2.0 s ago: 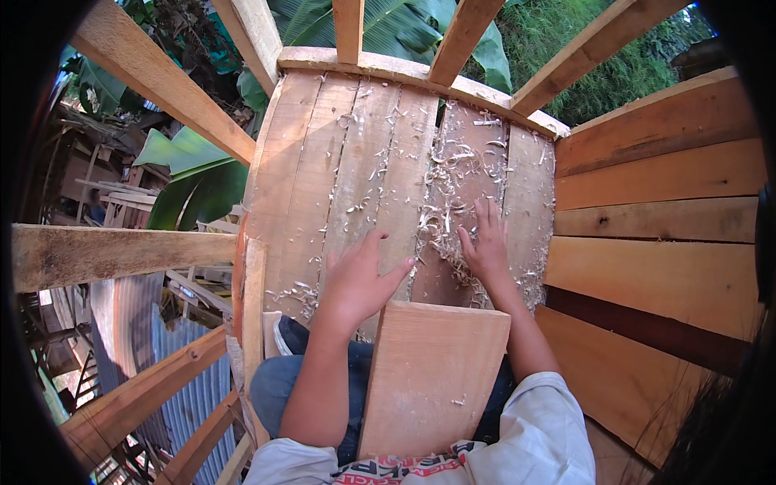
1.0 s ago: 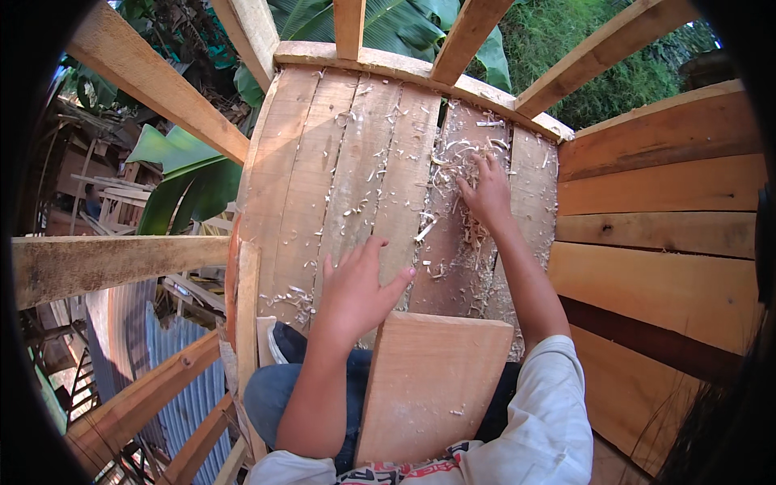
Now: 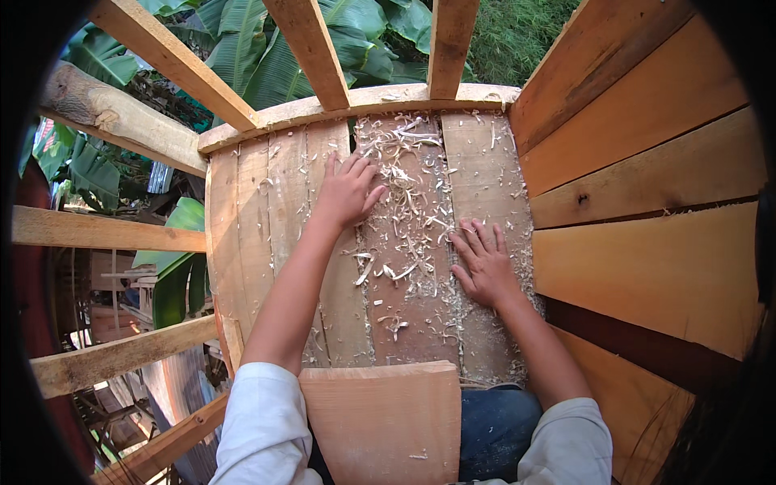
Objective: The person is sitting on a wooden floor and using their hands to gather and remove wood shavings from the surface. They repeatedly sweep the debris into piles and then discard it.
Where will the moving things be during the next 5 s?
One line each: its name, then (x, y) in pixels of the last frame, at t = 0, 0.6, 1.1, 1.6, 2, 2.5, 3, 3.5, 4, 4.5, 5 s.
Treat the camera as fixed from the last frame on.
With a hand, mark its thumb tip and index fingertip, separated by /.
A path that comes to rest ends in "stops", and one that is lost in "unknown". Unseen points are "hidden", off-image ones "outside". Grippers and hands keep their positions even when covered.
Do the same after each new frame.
pile of curly wood shavings: (404, 188) (404, 188) (404, 188) (404, 188) (404, 188) (404, 188) (404, 188) (374, 156) (347, 256) (354, 271) (381, 63)
small tuft of wood shavings: (366, 143) (355, 135) (354, 140) (340, 130) (344, 131) (373, 34) hidden hidden hidden hidden hidden
left hand: (381, 193)/(374, 161) (374, 157)/(355, 135) (361, 160)/(348, 137) (356, 161)/(345, 147) (349, 150)/(347, 147) (374, 92)/(382, 54) (374, 202)/(366, 161) (319, 274)/(295, 237) stops

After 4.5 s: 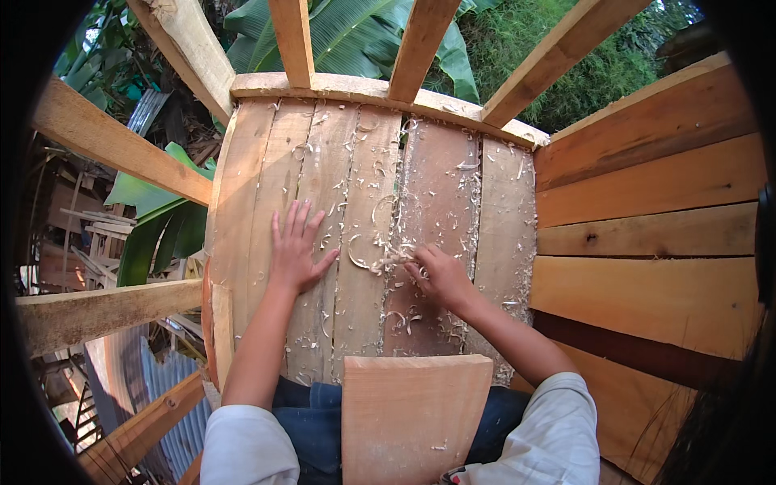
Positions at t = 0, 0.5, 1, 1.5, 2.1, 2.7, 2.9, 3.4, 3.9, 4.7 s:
pile of curly wood shavings: (409, 259) (464, 80) hidden hidden hidden hidden hidden hidden hidden hidden
handful of fine wood shavings: hidden (383, 249) (377, 245) (443, 217) (447, 233) (429, 181) (409, 139) (396, 151) (422, 192) (435, 206)
right hand: (410, 266)/(418, 258) (458, 73)/(483, 52) (362, 286)/(360, 228) (438, 235)/(436, 209) (435, 277)/(428, 251) (403, 214)/(418, 184) (399, 169)/(408, 136) (379, 161)/(402, 123) (417, 162)/(431, 167) (448, 234)/(445, 206)

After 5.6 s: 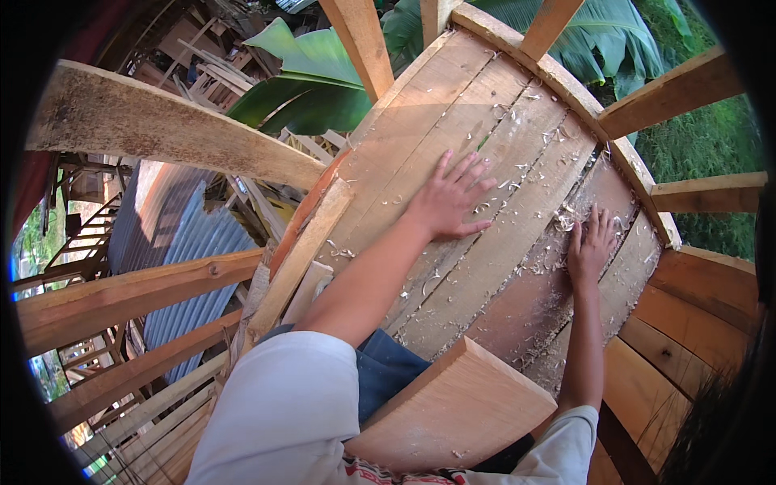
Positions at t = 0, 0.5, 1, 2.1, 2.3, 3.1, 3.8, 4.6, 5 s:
handful of fine wood shavings: (570, 221) (574, 201) (569, 189) (585, 163) (588, 161) (584, 160) (581, 185) (582, 179) (574, 188)
left hand: (488, 222)/(491, 178) (481, 221)/(487, 178) (479, 220)/(484, 178) (477, 221)/(481, 177) (476, 221)/(480, 176) (499, 199)/(495, 153) (569, 161)/(580, 132) (566, 211)/(579, 182) (581, 191)/(583, 160)
right hand: (577, 221)/(595, 205) (591, 181)/(601, 166) (571, 186)/(578, 173) (572, 167)/(595, 149) (568, 161)/(583, 152) (568, 159)/(594, 145) (606, 179)/(622, 167) (615, 197)/(635, 177) (557, 300)/(586, 283)

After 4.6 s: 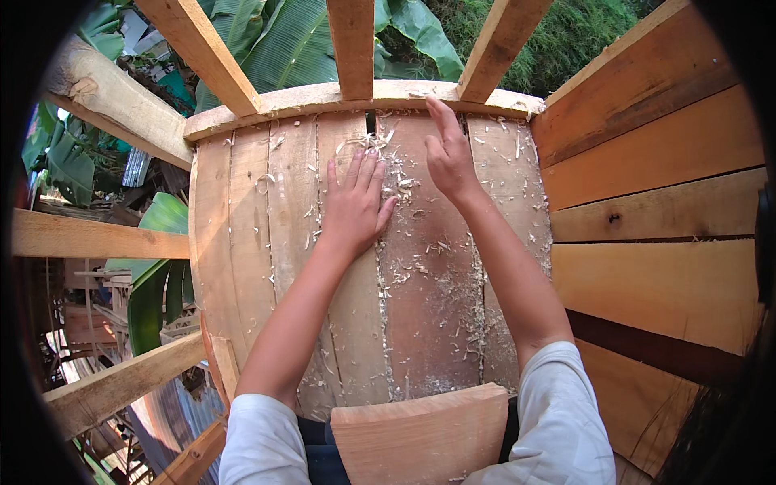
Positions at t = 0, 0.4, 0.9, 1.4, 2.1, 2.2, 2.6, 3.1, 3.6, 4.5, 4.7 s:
handful of fine wood shavings: (381, 158) (389, 169) (377, 171) (381, 168) (395, 173) stops
left hand: (392, 198)/(381, 162) (397, 164)/(377, 137) (359, 140)/(338, 116) (373, 158)/(355, 129) (354, 144)/(351, 123) (357, 144)/(359, 118) (418, 141)/(430, 110) (491, 171)/(491, 141) (341, 360)/(328, 307) (320, 332)/(305, 299) (319, 331)/(307, 298)
right hand: (425, 140)/(429, 102) (464, 271)/(478, 231) (456, 267)/(468, 231) (454, 265)/(467, 229) (456, 266)/(468, 231) (455, 266)/(467, 230) (454, 266)/(467, 229) (452, 267)/(465, 230) (461, 263)/(476, 227) (498, 304)/(519, 283) (516, 305)/(544, 291)

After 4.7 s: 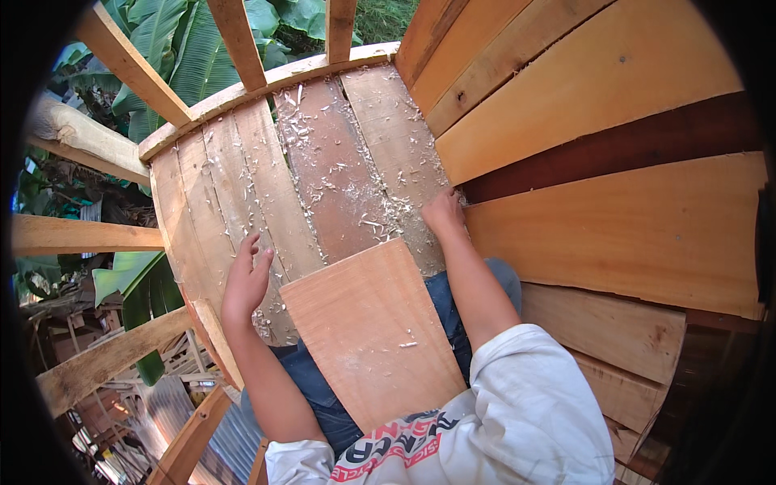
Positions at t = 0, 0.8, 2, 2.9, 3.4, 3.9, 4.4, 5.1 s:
handful of fine wood shavings: (295, 124) (295, 124) (322, 184) (303, 135) (289, 117) (275, 134) (274, 110) (269, 110)
left hand: (268, 249)/(256, 233) (297, 256)/(294, 241) (322, 275)/(331, 268) (291, 259)/(283, 255) (279, 243)/(272, 231) (293, 175)/(284, 155) (276, 137)/(275, 122) (263, 123)/(257, 107)
right hand: (430, 203)/(453, 187) (417, 221)/(428, 213) (338, 197)/(337, 195) (312, 149)/(317, 148) (291, 146)/(289, 133) (282, 134)/(284, 109) (286, 131)/(280, 113) (287, 121)/(275, 110)

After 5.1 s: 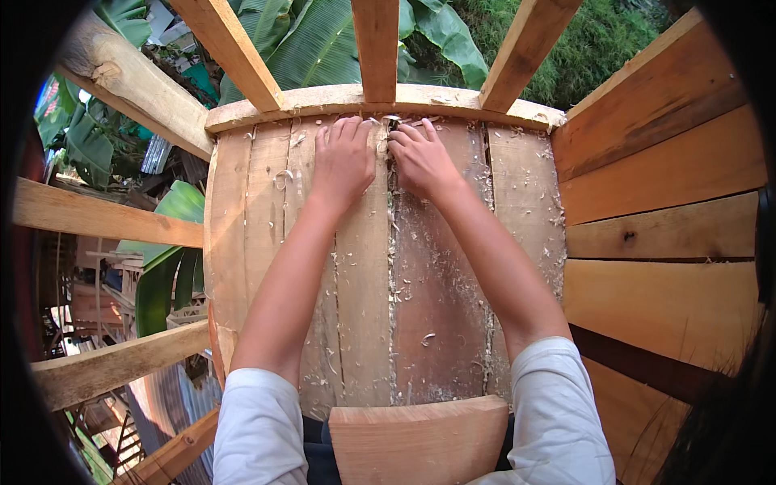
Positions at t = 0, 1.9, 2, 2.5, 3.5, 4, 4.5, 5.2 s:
short wooden board: (418, 449) outside outside (423, 463) (401, 452) (410, 463) (411, 457) (412, 454)
left hand: (372, 149)/(371, 125) (225, 474)/(227, 456) (224, 465)/(227, 448) (265, 349)/(272, 360) (345, 332)/(350, 315) (369, 411)/(369, 396) (372, 398)/(363, 367) (284, 430)/(273, 408)
right hand: (403, 157)/(392, 137) (452, 467)/(482, 432) (455, 466)/(483, 432) (512, 395)/(504, 378) (485, 369)/(471, 373) (438, 324)/(441, 310) (495, 301)/(496, 287) (506, 402)/(507, 381)

